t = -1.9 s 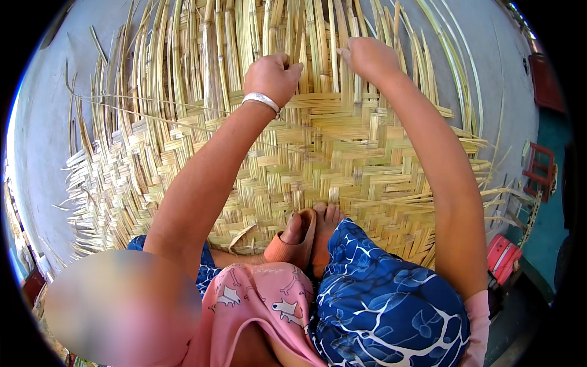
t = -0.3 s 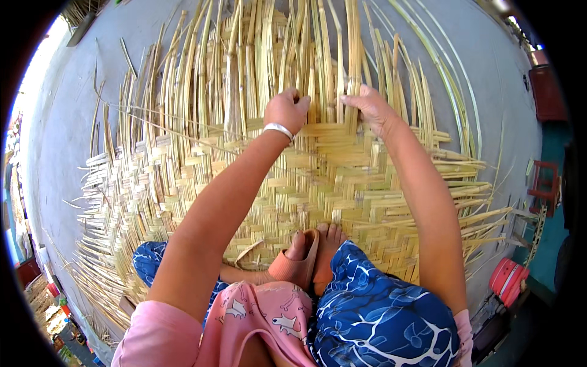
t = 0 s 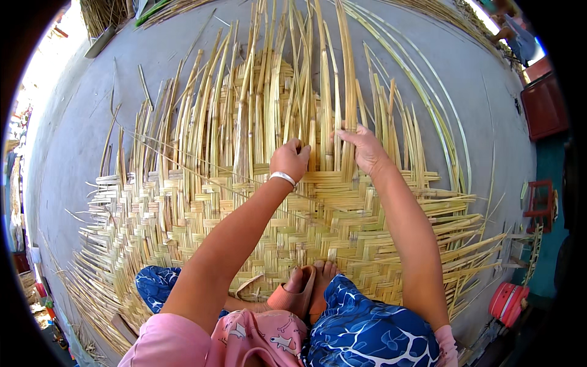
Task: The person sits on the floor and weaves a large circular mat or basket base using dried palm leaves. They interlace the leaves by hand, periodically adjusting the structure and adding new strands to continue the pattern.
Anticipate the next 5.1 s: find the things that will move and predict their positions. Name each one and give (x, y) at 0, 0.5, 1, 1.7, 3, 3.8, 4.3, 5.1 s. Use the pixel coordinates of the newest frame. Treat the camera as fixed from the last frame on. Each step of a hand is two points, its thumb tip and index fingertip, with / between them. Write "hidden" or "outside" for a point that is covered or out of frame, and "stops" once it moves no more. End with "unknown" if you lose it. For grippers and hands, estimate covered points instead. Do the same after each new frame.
flat yellow-green reed strip: hidden hidden (392, 148) (396, 157) (389, 164) stops
bunch of yellow reed strands: (349, 87) (348, 63) (356, 169) stops
small gray splitting tool: hidden hidden hidden hidden (336, 212) (342, 219) (351, 234) (352, 240)
left hand: (309, 148)/(300, 152) (315, 150)/(308, 151) (321, 159)/(316, 153) (312, 180)/(308, 159) (328, 210)/(305, 178) (328, 152)/(336, 141) (335, 163)/(335, 146) (324, 159)/(320, 159)
right hand: (342, 132)/(341, 126) (342, 126)/(341, 119) (365, 146)/(365, 141) (365, 162)/(365, 157) (340, 210)/(333, 203) (343, 220)/(339, 214) (354, 232)/(349, 226) (359, 232)/(352, 228)

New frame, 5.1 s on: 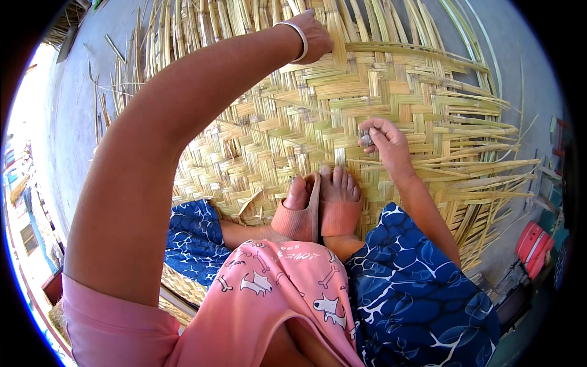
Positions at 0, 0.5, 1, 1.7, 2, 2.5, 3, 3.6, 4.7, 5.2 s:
long pale split reed strip: hidden (271, 16) (281, 6) (275, 10) (272, 17) (267, 20) (272, 22) (301, 28) (299, 72) (323, 68)
left hand: (314, 46)/(310, 48) (317, 51)/(318, 50) (312, 46)/(313, 45) (311, 47)/(313, 46) (314, 48)/(317, 45) (310, 46)/(312, 45) (311, 38)/(312, 36) (354, 108)/(348, 101) (293, 164)/(294, 153) (276, 173)/(273, 166)
right hand: (372, 129)/(364, 125) (374, 126)/(365, 123) (372, 126)/(364, 123) (373, 126)/(366, 120) (373, 128)/(365, 122) (374, 126)/(367, 120) (375, 128)/(368, 122) (370, 116)/(358, 114) (301, 132)/(290, 126) (304, 116)/(303, 114)

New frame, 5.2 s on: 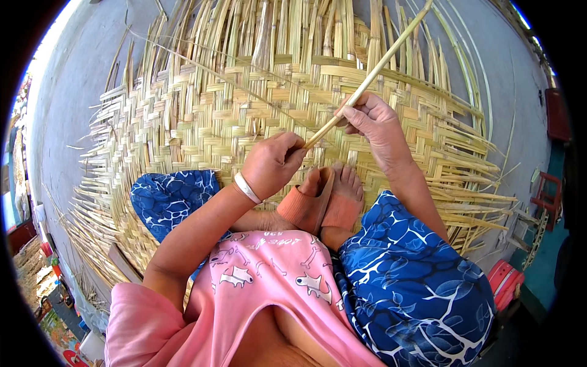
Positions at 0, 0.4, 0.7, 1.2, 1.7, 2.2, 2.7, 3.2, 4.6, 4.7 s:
long pale split reed strip: (371, 75) (350, 92) (352, 95) (350, 99) (350, 99) (347, 105) (355, 104) (364, 108) (370, 109) (372, 109)
small gray splitting tool: hidden hidden hidden (339, 152) (345, 156) (343, 167) (349, 162) (356, 161) hidden hidden
left hand: (303, 152)/(301, 146) (317, 157)/(318, 153) (324, 149)/(319, 144) (323, 154)/(314, 150) (326, 155)/(316, 151) (330, 168)/(324, 165) (340, 160)/(332, 154) (341, 153)/(336, 155) (331, 149)/(333, 155) (332, 151)/(334, 159)
right hand: (348, 106)/(345, 106) (335, 125)/(331, 125) (342, 116)/(335, 112) (337, 132)/(336, 132) (334, 135)/(333, 134) (330, 149)/(332, 147) (338, 141)/(338, 138) (351, 139)/(347, 136) (356, 137)/(353, 133) (362, 133)/(359, 128)

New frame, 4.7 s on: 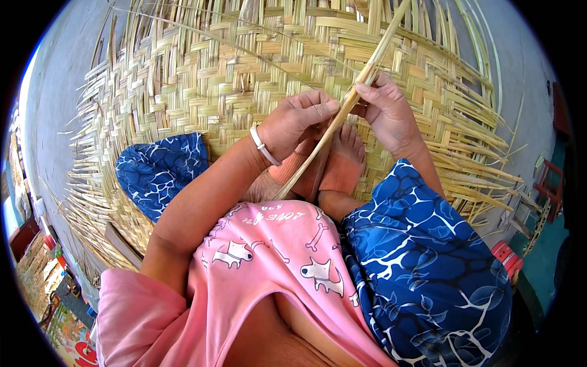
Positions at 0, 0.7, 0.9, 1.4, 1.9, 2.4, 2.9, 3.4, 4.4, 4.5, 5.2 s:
long pale split reed strip: (376, 59) (389, 64) (393, 64) (397, 65) (401, 70) (415, 64) (408, 64) (381, 30) (415, 11) (418, 11) (429, 3)
left hand: (331, 104)/(332, 113) (341, 113)/(335, 110) (340, 119)/(332, 116) (334, 132)/(327, 134) (327, 150)/(329, 145) (280, 168)/(280, 166) (268, 166)/(267, 165) (306, 96)/(303, 95) (363, 62)/(359, 58) (363, 60)/(359, 57) (363, 36)/(366, 29)
right hand: (365, 85)/(361, 80) (365, 86)/(361, 82) (356, 93)/(354, 91) (362, 80)/(360, 83) (395, 64)/(394, 65) (426, 50)/(426, 50) (436, 38)/(436, 41) (423, 7)/(408, 1) (367, 41)/(370, 50) (368, 43)/(371, 51) (403, 10)/(398, 14)

